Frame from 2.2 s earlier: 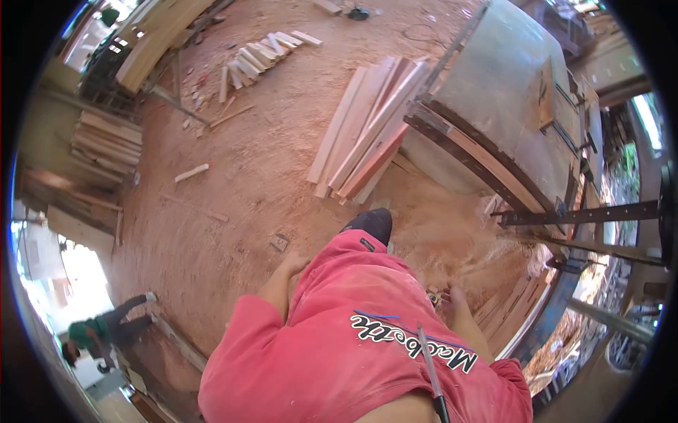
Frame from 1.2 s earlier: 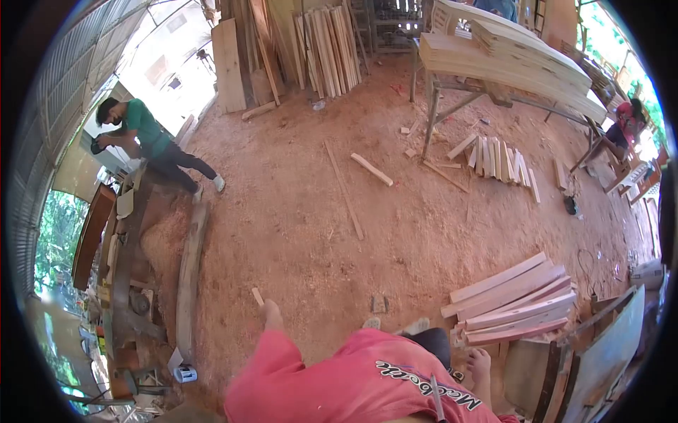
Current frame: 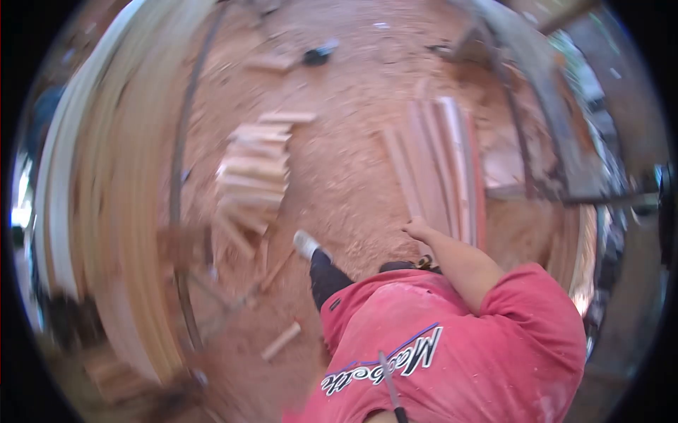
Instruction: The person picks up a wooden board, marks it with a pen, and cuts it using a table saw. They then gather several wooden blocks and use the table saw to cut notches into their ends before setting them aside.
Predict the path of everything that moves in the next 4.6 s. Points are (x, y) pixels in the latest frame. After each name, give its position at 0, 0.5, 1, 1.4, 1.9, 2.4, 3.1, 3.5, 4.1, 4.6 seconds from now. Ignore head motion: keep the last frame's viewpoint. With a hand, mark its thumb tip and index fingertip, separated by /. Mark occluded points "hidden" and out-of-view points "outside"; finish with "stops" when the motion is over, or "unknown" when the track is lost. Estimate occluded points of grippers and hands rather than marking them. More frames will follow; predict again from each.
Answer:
pale wooden block: hidden (255, 181) (255, 181) (255, 181) (249, 190) (251, 183) (245, 171) (250, 171) (258, 175) (262, 161)
bunch of wooden blocks: hidden (257, 174) (257, 174) (257, 174) (256, 187) (261, 181) (264, 172) (266, 169) (273, 177) (279, 165)
left hand: (319, 329)/(323, 332) (266, 197)/(270, 205) (288, 192)/(289, 200) (274, 203)/(270, 215) (262, 196)/(263, 203) (266, 194)/(262, 204) (259, 177)/(265, 179) (266, 174)/(271, 181) (271, 186)/(275, 191) (284, 194)/(282, 195)
right hand: (398, 229)/(402, 226) (325, 207)/(327, 211) (314, 174)/(318, 179) (285, 167)/(292, 179) (278, 196)/(280, 201) (265, 187)/(265, 192) (265, 172)/(268, 168) (263, 162)/(272, 169) (276, 172)/(279, 186) (287, 171)/(286, 178)

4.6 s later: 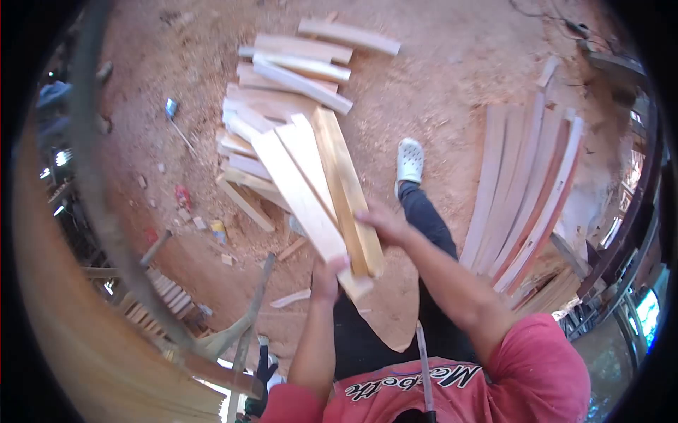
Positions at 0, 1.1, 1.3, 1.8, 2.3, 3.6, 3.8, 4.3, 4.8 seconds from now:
pale wooden block: (307, 206) outside outside (510, 422) (523, 404) (636, 304) (638, 295) (633, 296) (631, 304)
bunch of wooden blocks: (337, 188) outside outside (503, 422) (513, 405) (634, 309) (638, 290) (638, 281) (639, 275)
left hand: (344, 263)/(336, 239) outside outside outside/(508, 415) (515, 409)/(518, 399) (633, 314)/(635, 303) (634, 305)/(635, 296) (626, 306)/(627, 297) (621, 320)/(625, 309)
right hand: (354, 217)/(344, 203) outside/(516, 419) outside/(515, 415) (500, 420)/(505, 407) (509, 406)/(515, 393) (636, 308)/(637, 296) (641, 292)/(642, 279) (635, 285)/(639, 273) (640, 277)/(641, 272)

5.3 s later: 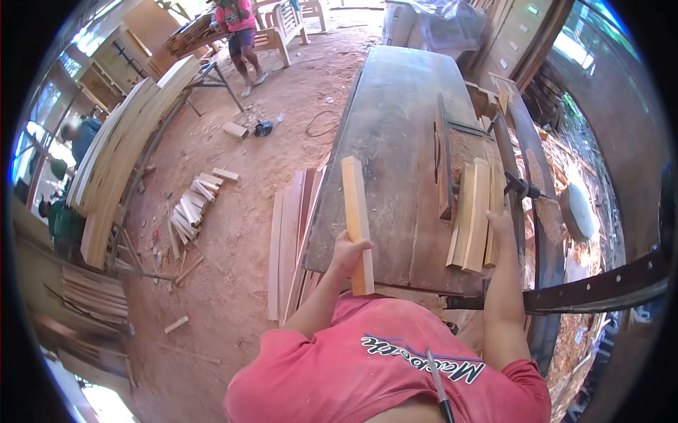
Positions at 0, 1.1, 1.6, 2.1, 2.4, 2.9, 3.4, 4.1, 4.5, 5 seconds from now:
pale wooden block: (357, 224) (402, 216) (412, 244) (430, 252) (430, 242) (428, 234) (431, 236) (436, 231) (436, 221) (435, 212)
left hand: (370, 243)/(363, 235) (385, 225)/(377, 212) (409, 241)/(404, 239) (417, 261)/(414, 260) (426, 253)/(413, 247) (432, 238)/(418, 234) (434, 239)/(426, 235) (433, 224)/(429, 222) (437, 227)/(428, 229) (436, 219)/(432, 224)
right hand: (485, 212)/(494, 211) (427, 238)/(449, 214) (417, 308)/(444, 286) (419, 306)/(427, 301) (430, 283)/(430, 280) (439, 272)/(454, 268) (446, 263)/(459, 254) (423, 285)/(446, 264) (423, 277)/(440, 253) (426, 262)/(441, 240)

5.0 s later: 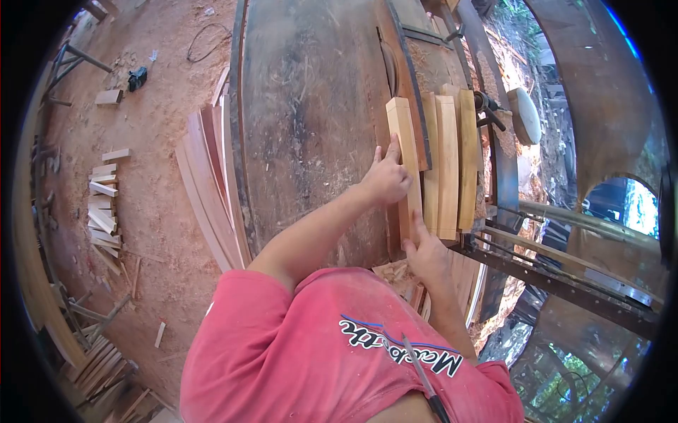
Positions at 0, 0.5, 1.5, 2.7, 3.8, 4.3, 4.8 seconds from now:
pale wooden block: (406, 169) (405, 164) (400, 149) (401, 146) (402, 217) (402, 213) (433, 187)
left hand: (409, 179)/(400, 179) (409, 171)/(403, 173) (405, 161)/(400, 163) (406, 156)/(401, 155) (402, 230)/(382, 214) (397, 219)/(381, 210) (427, 178)/(418, 174)
right hand: (408, 241)/(420, 210) (407, 235)/(419, 202) (404, 227)/(420, 195) (404, 223)/(420, 190) (417, 273)/(402, 269) (417, 276)/(409, 265) (444, 255)/(467, 241)

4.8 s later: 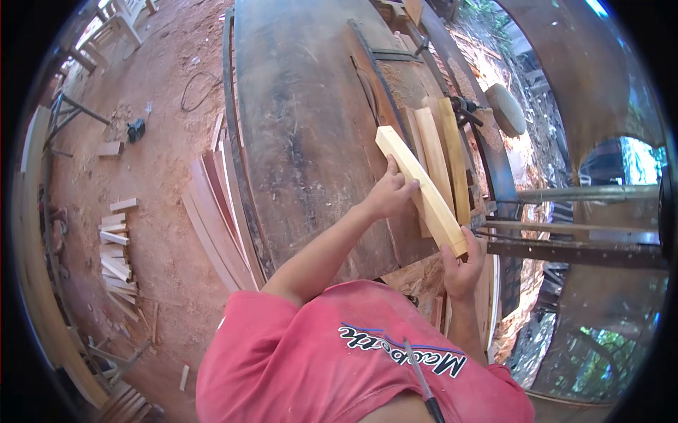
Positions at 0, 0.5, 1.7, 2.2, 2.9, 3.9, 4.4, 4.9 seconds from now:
pale wooden block: (423, 188) (423, 159) (416, 121) (426, 176) (367, 214) (434, 360) (437, 309) (352, 407)
pen with black cap: (423, 381) (423, 381) (423, 381) (423, 381) (423, 381) (423, 381) (492, 410) (514, 342)
left hand: (416, 181)/(408, 181) (414, 151)/(411, 164) (408, 114)/(405, 123) (420, 167)/(414, 173) (371, 290)/(371, 275) (320, 335)/(324, 335) (404, 245)/(378, 245) (327, 340)/(314, 326)
right hand: (445, 247)/(463, 229) (457, 200)/(480, 178) (454, 136)/(465, 131) (460, 221)/(473, 207) (391, 273)/(397, 253) (526, 419)/(513, 422) (492, 403)/(486, 409) (529, 375)/(524, 379)

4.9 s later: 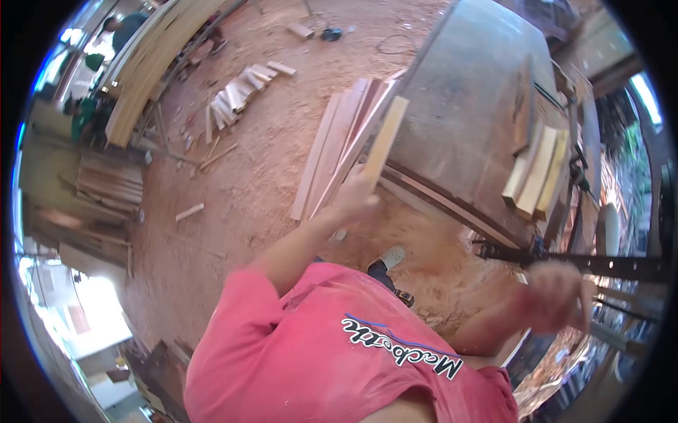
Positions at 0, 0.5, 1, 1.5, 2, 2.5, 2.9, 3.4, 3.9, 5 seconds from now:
pale wooden block: (381, 148) (224, 304) (195, 212) (217, 147) (312, 3) outside (480, 10) (476, 16) (471, 17) (471, 17)
pen with black cap: (561, 291) (435, 167) (445, 161) (429, 198) (443, 172) (418, 183) (412, 202) (512, 192) (524, 188) (526, 192)
left hand: (373, 196)/(375, 177) (235, 299)/(236, 302) (214, 231)/(215, 233) (220, 169)/(220, 173) (304, 37)/(303, 35) (464, 34)/(461, 35) (474, 31)/(477, 35) stops
right hand: (580, 319)/(577, 310) (399, 140)/(387, 145) (408, 134)/(418, 134) (399, 142)/(409, 139) (435, 108)/(442, 111) (434, 108)/(445, 110) (449, 110)/(460, 124) (513, 112)/(512, 116) stops

